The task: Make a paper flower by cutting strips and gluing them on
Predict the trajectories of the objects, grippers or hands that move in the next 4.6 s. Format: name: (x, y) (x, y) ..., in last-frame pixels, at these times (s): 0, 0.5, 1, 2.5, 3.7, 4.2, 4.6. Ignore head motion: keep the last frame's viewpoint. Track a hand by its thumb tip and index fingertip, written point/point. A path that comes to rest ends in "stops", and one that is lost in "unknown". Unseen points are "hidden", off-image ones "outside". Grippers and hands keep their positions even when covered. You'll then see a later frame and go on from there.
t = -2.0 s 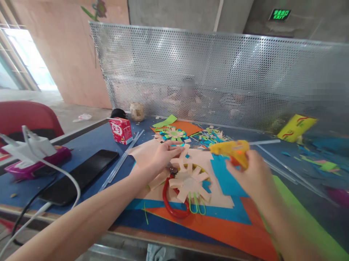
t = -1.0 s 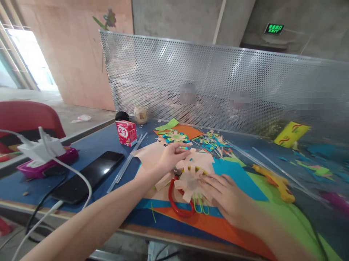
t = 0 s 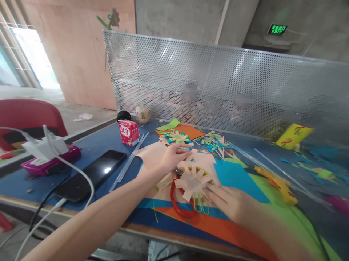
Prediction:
peach paper flower with blue center and green loops: (194, 182) (201, 162) (202, 154) hidden (215, 147) (211, 146) (210, 146)
right hand: (218, 199)/(205, 191) (222, 160)/(218, 161) (210, 154)/(211, 154) unknown

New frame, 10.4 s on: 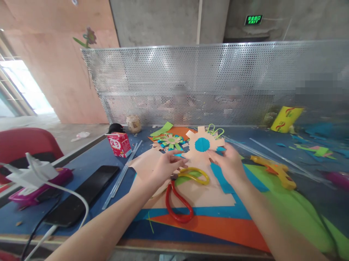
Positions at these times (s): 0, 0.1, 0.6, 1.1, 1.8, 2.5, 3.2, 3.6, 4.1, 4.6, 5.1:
peach paper flower with blue center and green loops: (202, 145) (202, 145) (204, 144) (201, 145) (197, 149) (197, 149) (197, 149) (196, 150) (194, 152) stops
right hand: (208, 149)/(211, 145) (207, 150)/(210, 146) (209, 149)/(213, 144) (208, 150)/(210, 143) (204, 153)/(206, 146) (205, 152)/(207, 147) (204, 153)/(205, 147) (203, 154)/(204, 148) (202, 155)/(203, 149) stops

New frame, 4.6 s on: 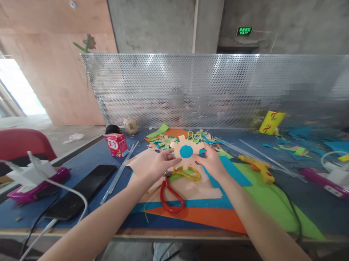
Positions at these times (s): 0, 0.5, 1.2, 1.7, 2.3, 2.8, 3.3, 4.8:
peach paper flower with blue center and green loops: (186, 152) (185, 152) (185, 153) (184, 153) (185, 152) (185, 151) (187, 166) (182, 152)
left hand: (183, 160)/(178, 157) (183, 160)/(179, 155) (184, 160)/(178, 155) (185, 160)/(179, 155) (180, 157)/(176, 157) (181, 158)/(179, 155) (168, 156)/(175, 151) (178, 155)/(173, 142)
right hand: (193, 155)/(195, 150) (192, 156)/(194, 151) (192, 156)/(193, 150) (192, 156)/(193, 151) (193, 154)/(197, 150) (194, 152)/(198, 148) (194, 163)/(197, 154) (192, 155)/(195, 149)

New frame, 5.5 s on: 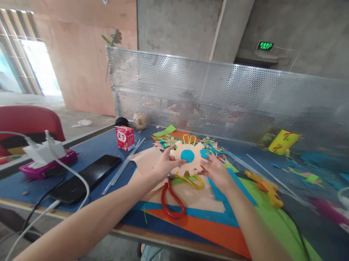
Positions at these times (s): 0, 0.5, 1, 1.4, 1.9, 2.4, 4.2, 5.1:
peach paper flower with blue center and green loops: (188, 156) (194, 150) (195, 154) (197, 160) (227, 147) (216, 157) hidden (208, 168)
scissors with red and yellow handles: (174, 186) (174, 186) (174, 186) (174, 186) (174, 186) (174, 186) (195, 148) (219, 150)
peach paper sheet: (145, 159) (145, 159) (145, 159) (145, 159) (145, 159) (139, 157) (141, 139) (192, 145)
left hand: (188, 160)/(177, 146) (182, 152)/(177, 142) (185, 154)/(184, 160) (187, 157)/(182, 164) (165, 136)/(163, 145) (170, 152)/(169, 147) (137, 123)/(139, 123) (163, 142)/(163, 143)
right hand: (199, 161)/(201, 157) (202, 159)/(208, 155) (205, 160)/(205, 155) (202, 163)/(205, 161) (226, 154)/(232, 155) (221, 159)/(228, 155) (195, 145)/(186, 155) (207, 152)/(218, 153)

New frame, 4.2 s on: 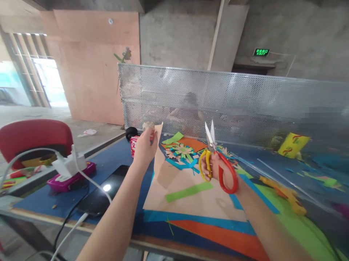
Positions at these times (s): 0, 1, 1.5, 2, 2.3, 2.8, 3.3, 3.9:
scissors with red and yellow handles: (214, 156) (235, 157) (246, 155) (255, 157) (259, 157) (247, 158) (232, 158) (216, 174)
peach paper sheet: (158, 149) (206, 152) (218, 146) (225, 142) (228, 141) (216, 143) (196, 145) (169, 128)
left hand: (156, 134)/(157, 133) (178, 151)/(178, 152) (164, 150)/(160, 147) unknown
right hand: (215, 154)/(205, 163) (223, 159)/(234, 159) (232, 158)/(242, 158) (239, 158)/(244, 160) (242, 159)/(248, 161) (232, 157)/(239, 158) (215, 162)/(220, 157) (208, 175)/(212, 170)

